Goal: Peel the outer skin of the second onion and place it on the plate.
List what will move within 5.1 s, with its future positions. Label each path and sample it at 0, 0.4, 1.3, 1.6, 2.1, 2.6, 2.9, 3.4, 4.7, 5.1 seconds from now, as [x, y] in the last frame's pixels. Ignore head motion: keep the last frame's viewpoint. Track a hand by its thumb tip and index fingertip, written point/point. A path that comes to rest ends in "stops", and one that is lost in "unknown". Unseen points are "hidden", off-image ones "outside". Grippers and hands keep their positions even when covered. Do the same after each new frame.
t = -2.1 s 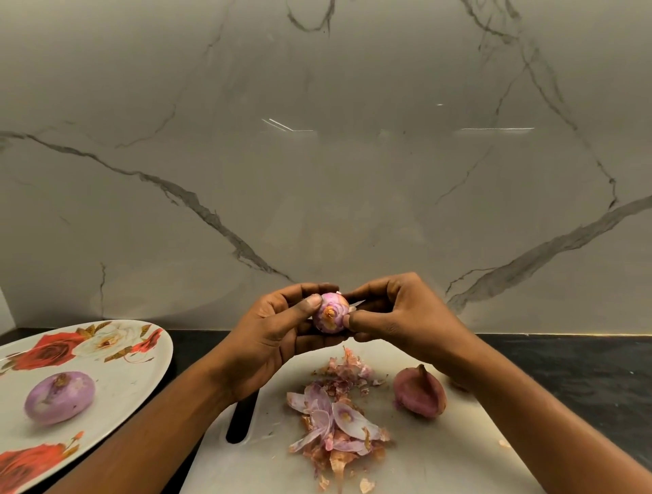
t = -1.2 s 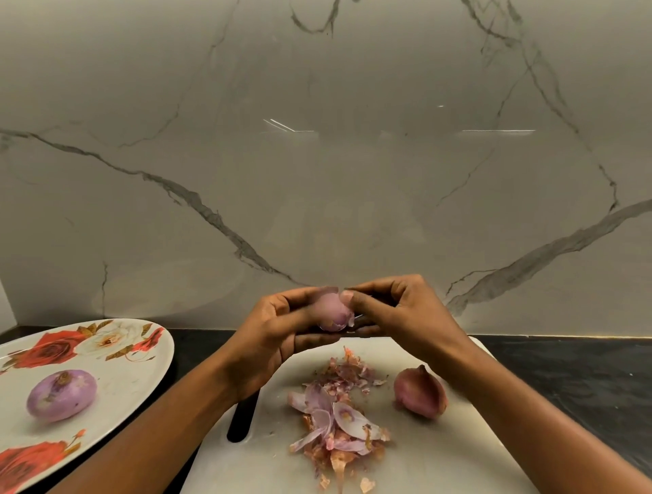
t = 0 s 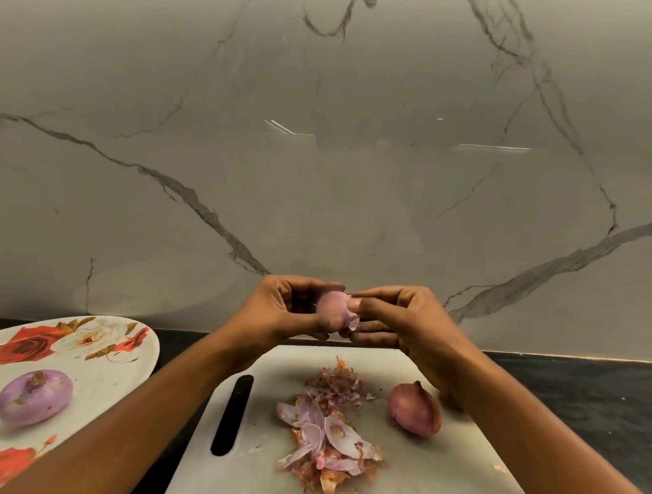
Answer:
small purple onion: [335, 311] [334, 317] [331, 306] [318, 283] [327, 313] [333, 328] [334, 318] [322, 300] [327, 336] [329, 312]
left hand: [335, 326]/[341, 292] [336, 338]/[338, 296] [325, 318]/[333, 290] [304, 288]/[326, 275] [323, 319]/[333, 297] [328, 337]/[336, 309] [331, 327]/[337, 303] [305, 297]/[329, 282] [330, 357]/[338, 317] [319, 327]/[330, 293]
right hand: [351, 306]/[345, 304] [348, 327]/[344, 309] [363, 318]/[351, 304] [363, 327]/[354, 317] [350, 317]/[346, 306] [341, 335]/[341, 313] [353, 319]/[347, 304] [364, 325]/[351, 316] [336, 339]/[333, 316] [364, 321]/[351, 306]

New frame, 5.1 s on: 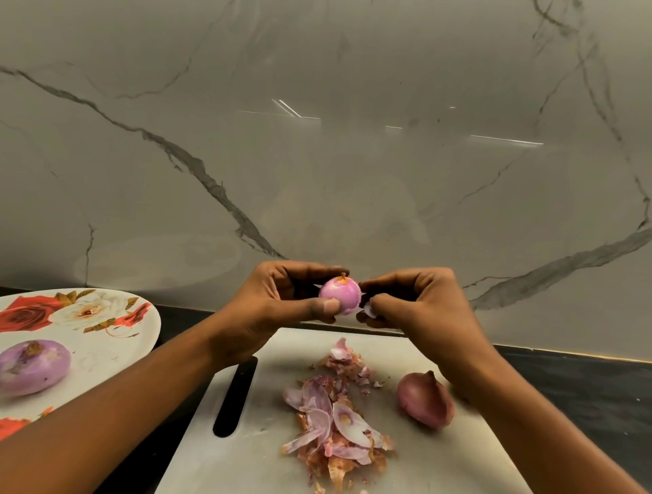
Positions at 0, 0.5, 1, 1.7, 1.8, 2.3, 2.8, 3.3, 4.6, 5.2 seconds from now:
small purple onion: [340, 295] [339, 306] [339, 314] [340, 306] [340, 302] [332, 302] [341, 309] [341, 291] stops
left hand: [330, 311]/[341, 276] [325, 312]/[345, 283] [335, 333]/[342, 293] [333, 318]/[341, 284] [333, 312]/[341, 280] [334, 324]/[340, 279] [340, 324]/[346, 284] [334, 304]/[343, 265] [329, 302]/[341, 276] [333, 300]/[343, 277]
right hand: [376, 307]/[363, 291] [360, 302]/[354, 289] [351, 313]/[347, 298] [363, 304]/[353, 295] [365, 300]/[356, 296] [355, 300]/[344, 299] [355, 309]/[344, 298] [370, 290]/[360, 286] [372, 300]/[360, 288] [347, 313]/[348, 282]

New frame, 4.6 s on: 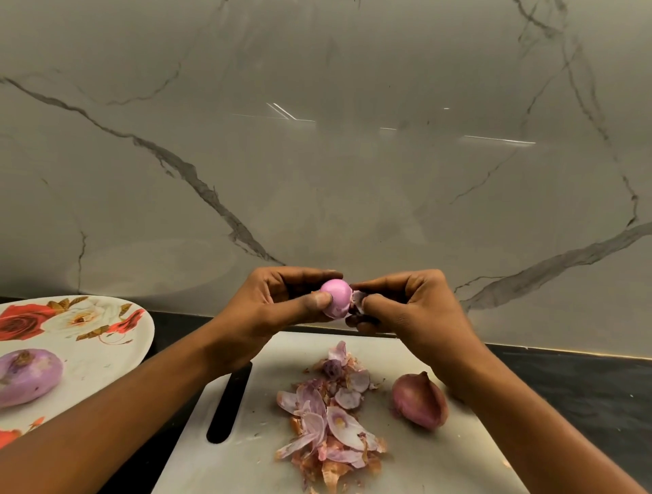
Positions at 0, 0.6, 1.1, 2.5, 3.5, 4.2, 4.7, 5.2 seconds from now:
small purple onion: [335, 298] [336, 296] [337, 301] [331, 313] [333, 305] [332, 309] [327, 310] [324, 294]
left hand: [322, 305]/[334, 278] [327, 303]/[336, 279] [325, 302]/[337, 282] [327, 334]/[336, 292] [329, 329]/[331, 287] [332, 332]/[331, 293] [328, 332]/[327, 293] [319, 306]/[322, 276]
right hand: [365, 302]/[353, 290] [340, 315]/[341, 285] [354, 308]/[347, 289] [348, 311]/[343, 303] [350, 310]/[345, 303] [347, 318]/[349, 302] [342, 319]/[345, 310] [358, 313]/[358, 307]

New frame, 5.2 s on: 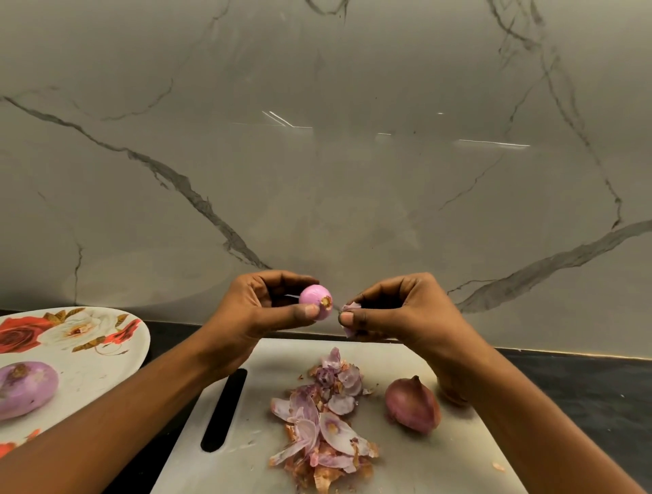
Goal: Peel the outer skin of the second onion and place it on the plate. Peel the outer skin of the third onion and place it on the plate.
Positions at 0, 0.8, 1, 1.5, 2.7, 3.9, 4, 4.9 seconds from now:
small purple onion: [316, 301] [319, 308] [319, 308] [319, 312] [250, 309] outside stops
left hand: [311, 314]/[314, 284] [311, 311]/[319, 295] [312, 309]/[318, 295] [314, 309]/[320, 299] [248, 316]/[256, 285] outside [37, 353]/[50, 336] [354, 305]/[352, 311]
right hand: [349, 320]/[349, 314] [344, 306]/[335, 303] [354, 293]/[350, 289] [346, 299]/[340, 301] [331, 321]/[329, 331] [335, 331]/[332, 339] [347, 333]/[337, 330] [401, 431]/[372, 383]

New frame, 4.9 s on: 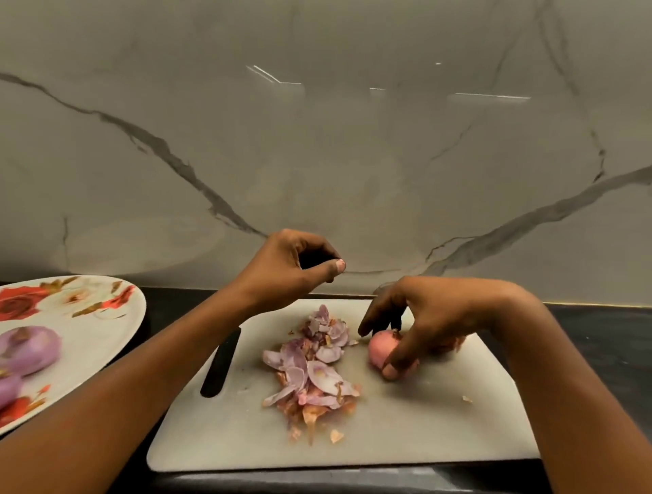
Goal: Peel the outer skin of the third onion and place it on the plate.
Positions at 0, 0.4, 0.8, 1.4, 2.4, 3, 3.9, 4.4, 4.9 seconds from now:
pink-red onion: [390, 351] [363, 278] [346, 266] [334, 275] [336, 273] [318, 249] [338, 268] [345, 271] [352, 265]
left hand: [341, 264]/[339, 270] [335, 256]/[342, 256] [344, 280]/[347, 246] [327, 272]/[339, 253] [338, 271]/[338, 252] [322, 269]/[314, 232] [327, 276]/[332, 251] [312, 253]/[321, 247] [331, 308]/[333, 294]
right hand: [382, 373]/[358, 334] [363, 264]/[348, 259] [355, 245]/[358, 262] [348, 282]/[340, 261] [350, 273]/[340, 260] [357, 290]/[346, 264] [347, 268]/[331, 263] [360, 260]/[334, 267] [360, 245]/[344, 262]

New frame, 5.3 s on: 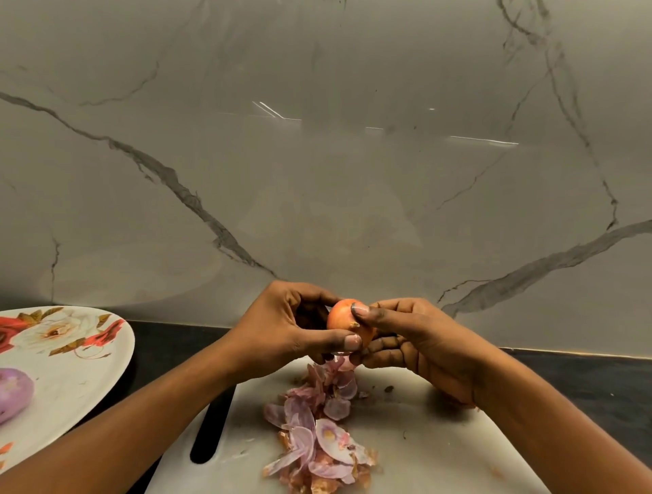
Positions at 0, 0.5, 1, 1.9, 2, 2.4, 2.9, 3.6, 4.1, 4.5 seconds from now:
pink-red onion: [350, 323] [350, 319] [349, 322] [348, 316] [348, 315] [339, 305] [338, 306] [345, 313] [345, 311] [347, 320]
left hand: [349, 342]/[350, 305] [343, 335]/[354, 294] [344, 337]/[354, 299] [340, 334]/[350, 294] [340, 333]/[349, 292] [338, 319]/[337, 288] [342, 322]/[334, 289] [335, 335]/[342, 290] [345, 335]/[345, 284] [345, 343]/[347, 291]
right hand: [359, 311]/[345, 328] [363, 312]/[343, 316] [358, 333]/[344, 320] [363, 326]/[346, 308] [365, 323]/[346, 307] [367, 316]/[361, 287] [368, 307]/[359, 292] [363, 315]/[353, 300] [360, 325]/[350, 289] [366, 323]/[350, 299]

